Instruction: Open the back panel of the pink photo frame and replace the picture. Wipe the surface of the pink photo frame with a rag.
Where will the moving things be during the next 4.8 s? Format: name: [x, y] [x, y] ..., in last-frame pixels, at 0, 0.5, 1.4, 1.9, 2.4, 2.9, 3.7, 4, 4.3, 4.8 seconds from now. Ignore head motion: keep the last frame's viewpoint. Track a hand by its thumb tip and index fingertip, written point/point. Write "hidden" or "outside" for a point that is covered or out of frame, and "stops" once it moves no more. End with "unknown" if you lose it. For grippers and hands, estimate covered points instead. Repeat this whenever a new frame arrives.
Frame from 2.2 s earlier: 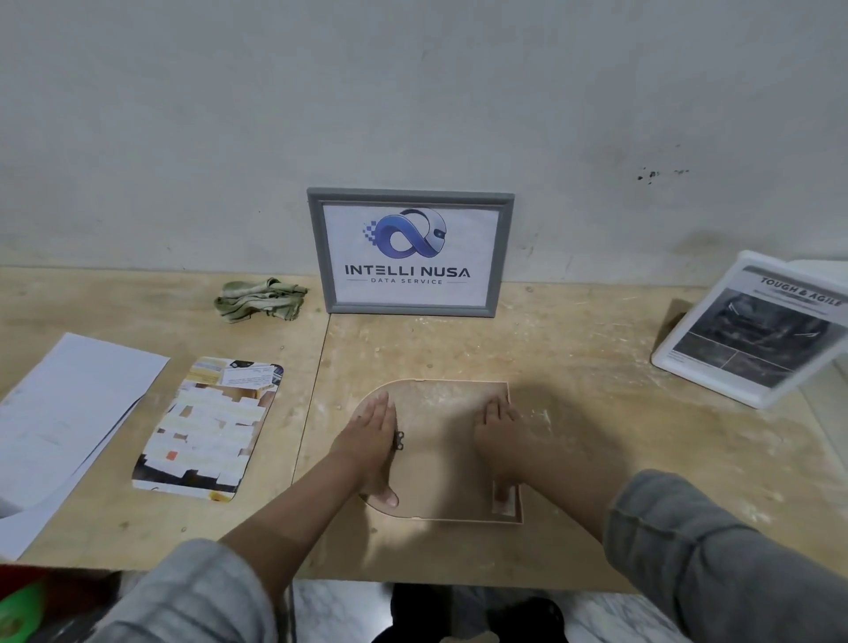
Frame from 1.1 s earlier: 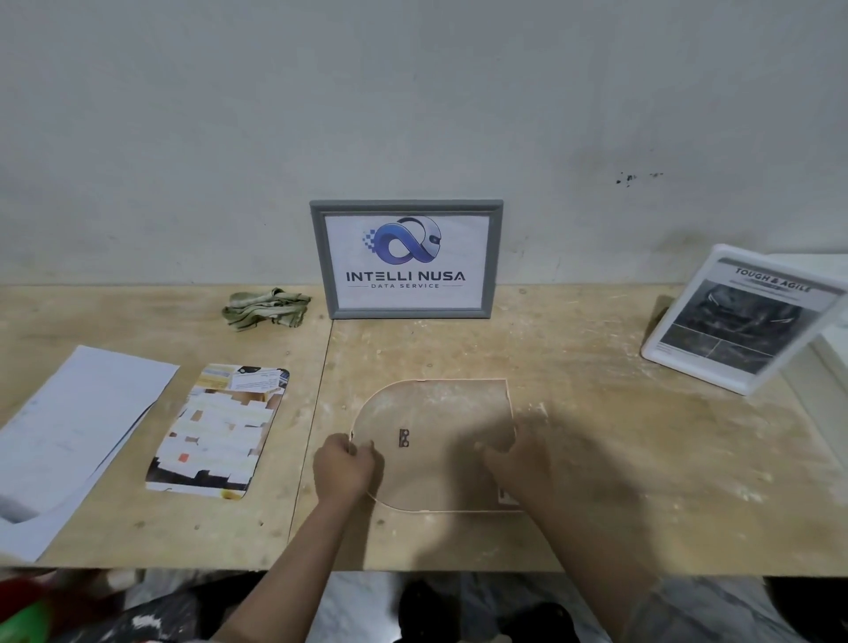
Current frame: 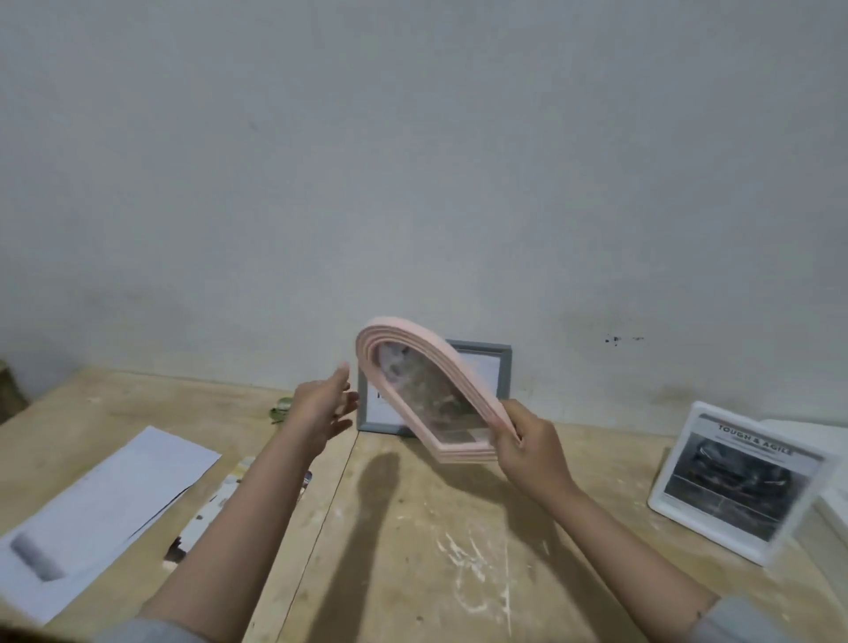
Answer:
pink arched photo frame: [435, 392] [350, 439] [194, 441] [257, 414] [334, 398] [389, 393] [390, 368] [379, 362] [411, 374] [395, 361]
green rag: [281, 411] [275, 405] [266, 398] [230, 363] [350, 387] [417, 449] [424, 425] [429, 425] [410, 309] [383, 418]
left hand: [346, 363]/[355, 386] [288, 468]/[299, 473] [130, 462]/[142, 466] [200, 422]/[206, 424] [270, 406]/[278, 413] [320, 397]/[329, 405] [319, 376]/[328, 384] [306, 375]/[315, 386] [331, 363]/[344, 375] [315, 359]/[330, 370]
right hand: [491, 413]/[483, 416] [412, 434]/[402, 437] [308, 417]/[299, 411] [294, 379]/[263, 361] [403, 412]/[381, 390] [452, 461]/[435, 457] [471, 445]/[436, 414] [464, 423]/[430, 418] [455, 333]/[421, 288] [404, 435]/[379, 405]

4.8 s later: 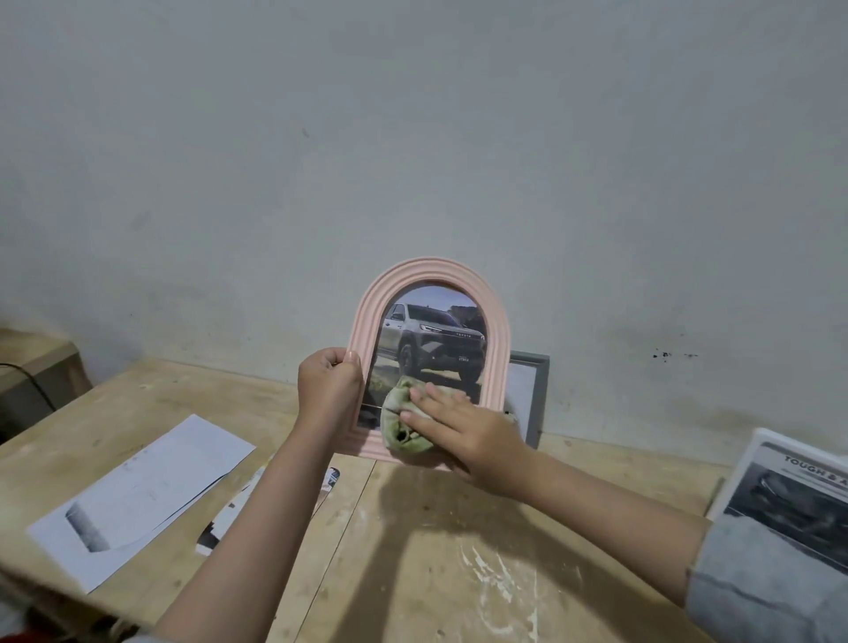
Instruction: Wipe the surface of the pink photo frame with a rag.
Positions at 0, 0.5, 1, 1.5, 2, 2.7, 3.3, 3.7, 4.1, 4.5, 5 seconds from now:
pink arched photo frame: [427, 363] [428, 378] [419, 341] [431, 361] [457, 360] [444, 362] [431, 363] [447, 402] [444, 411] [417, 392] [384, 356]
green rag: [411, 418] [437, 329] [407, 390] [447, 303] [411, 390] [446, 289] [385, 446] [392, 337] [408, 312] [438, 303] [455, 381]
left hand: [348, 357]/[362, 368] [355, 360]/[364, 373] [343, 343]/[349, 355] [355, 346]/[365, 358] [375, 352]/[382, 367] [354, 360]/[357, 374] [346, 358]/[354, 371] [372, 374]/[377, 389] [362, 374]/[369, 396] [338, 371]/[348, 390] [310, 366]/[326, 384]
right hand: [432, 439]/[408, 407] [454, 325]/[434, 308] [432, 399]/[410, 385] [485, 326]/[460, 288] [435, 402]/[405, 382] [483, 322]/[458, 273] [421, 442]/[385, 433] [435, 344]/[391, 318] [431, 317]/[405, 309] [481, 333]/[446, 285] [483, 426]/[465, 380]

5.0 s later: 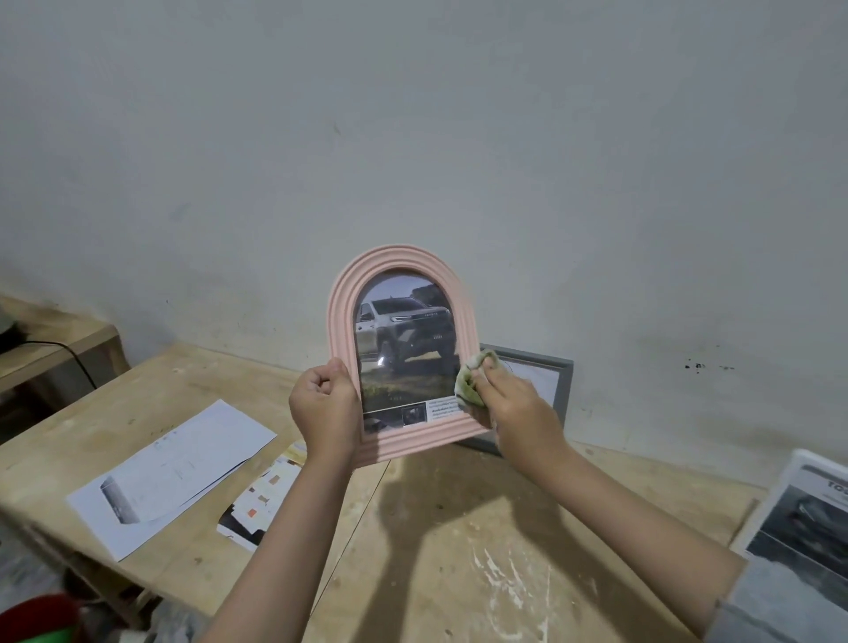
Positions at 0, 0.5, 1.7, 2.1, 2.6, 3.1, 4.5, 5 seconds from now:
pink arched photo frame: [404, 354] [390, 363] [443, 430] [448, 439] [434, 447] [414, 446] [240, 395] [302, 380]
green rag: [474, 382] [492, 382] [416, 321] [384, 395] [377, 493] [393, 532] [334, 418] [336, 417]
left hand: [331, 360]/[346, 378] [334, 373]/[345, 387] [386, 401]/[392, 412] [360, 407]/[391, 414] [368, 434]/[370, 452] [339, 441]/[343, 454] [189, 404]/[189, 413] [258, 381]/[258, 391]
right hand: [501, 429]/[484, 382] [515, 409]/[499, 362] [443, 350]/[424, 307] [410, 432]/[379, 387] [399, 497]/[370, 484] [440, 531]/[392, 528] [330, 406]/[319, 405] [357, 369]/[349, 372]

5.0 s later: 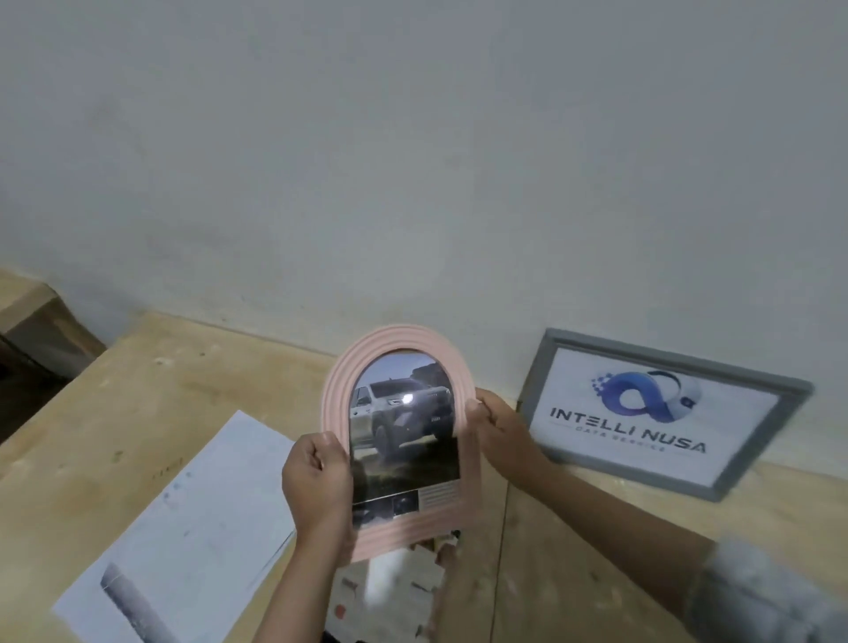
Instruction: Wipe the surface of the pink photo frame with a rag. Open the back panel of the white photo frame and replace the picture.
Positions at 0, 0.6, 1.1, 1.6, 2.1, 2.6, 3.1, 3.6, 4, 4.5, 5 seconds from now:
pink arched photo frame: [401, 441] outside outside outside stops
left hand: [324, 439]/[332, 466] [786, 493]/[788, 506] outside/[829, 446] outside/[786, 434] outside outside outside outside outside outside/[576, 614] outside
right hand: [470, 400]/[454, 402] outside outside outside outside outside outside outside outside outside outside

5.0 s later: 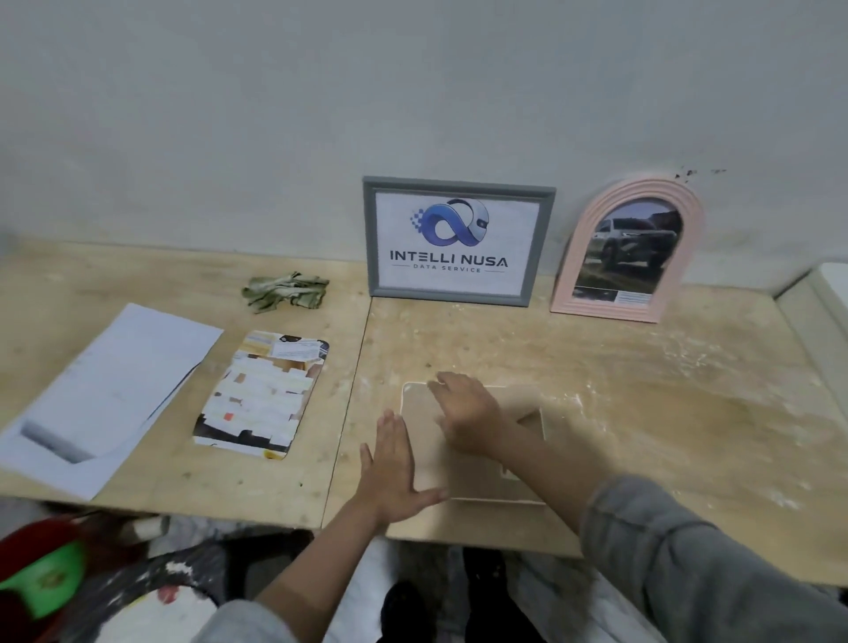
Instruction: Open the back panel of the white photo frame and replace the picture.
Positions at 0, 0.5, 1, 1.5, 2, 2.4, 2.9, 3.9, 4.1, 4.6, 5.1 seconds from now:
brown back panel with stand: [473, 443] [473, 443] [473, 443] [461, 437] [469, 435] [469, 434] [474, 430] [607, 429] [660, 441] [677, 457] [692, 458]
left hand: [451, 489]/[393, 414] [454, 497]/[396, 413] [451, 489]/[394, 411] [454, 480]/[395, 410] [456, 482]/[393, 409] [455, 487]/[395, 411] [442, 453]/[420, 427] [575, 433]/[547, 423] [662, 459]/[591, 420] [696, 493]/[626, 428] [609, 448]/[585, 428]
right hand: [444, 426]/[442, 398] [400, 404]/[407, 380] [407, 406]/[404, 385] [396, 402]/[394, 377] [413, 394]/[406, 386] [413, 396]/[405, 391] [515, 436]/[533, 422] [675, 443]/[699, 436] [729, 459]/[751, 445] [729, 487]/[754, 452] [660, 472]/[665, 433]

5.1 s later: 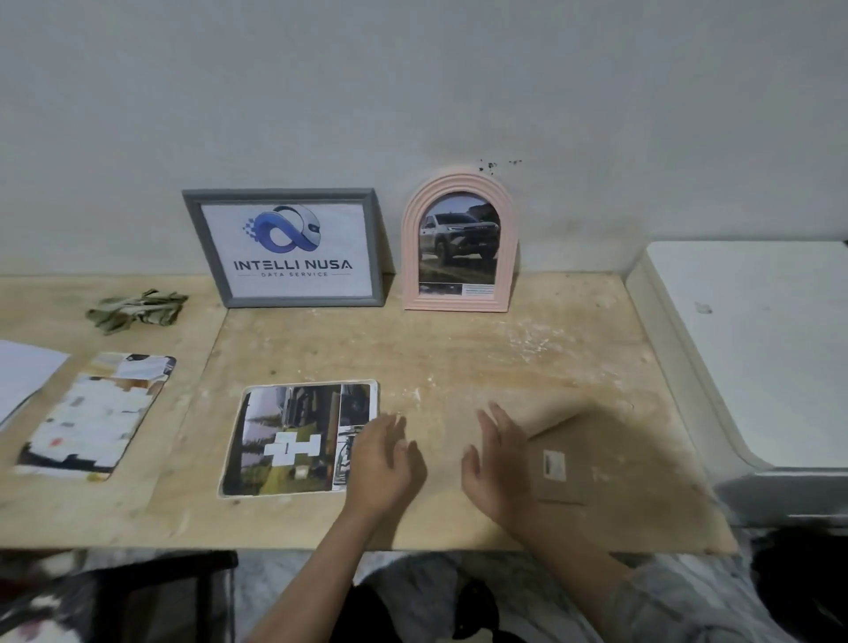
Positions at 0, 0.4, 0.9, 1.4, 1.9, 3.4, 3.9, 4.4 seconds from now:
white photo frame: [302, 439] [314, 439] [325, 446] [332, 447] [340, 458] [340, 458] hidden hidden
car brochure picture: [302, 439] [312, 438] [309, 443] [310, 444] [309, 443] [77, 444] outside outside
left hand: [402, 440]/[396, 422] [282, 428]/[254, 397] [273, 455]/[251, 386] [272, 451]/[245, 394] [271, 450]/[252, 404] outside outside outside
right hand: [469, 458]/[475, 420] [341, 449]/[360, 406] [323, 445]/[353, 390] [322, 444]/[350, 388] [322, 447]/[337, 396] [89, 397]/[94, 381] outside outside/[12, 371]

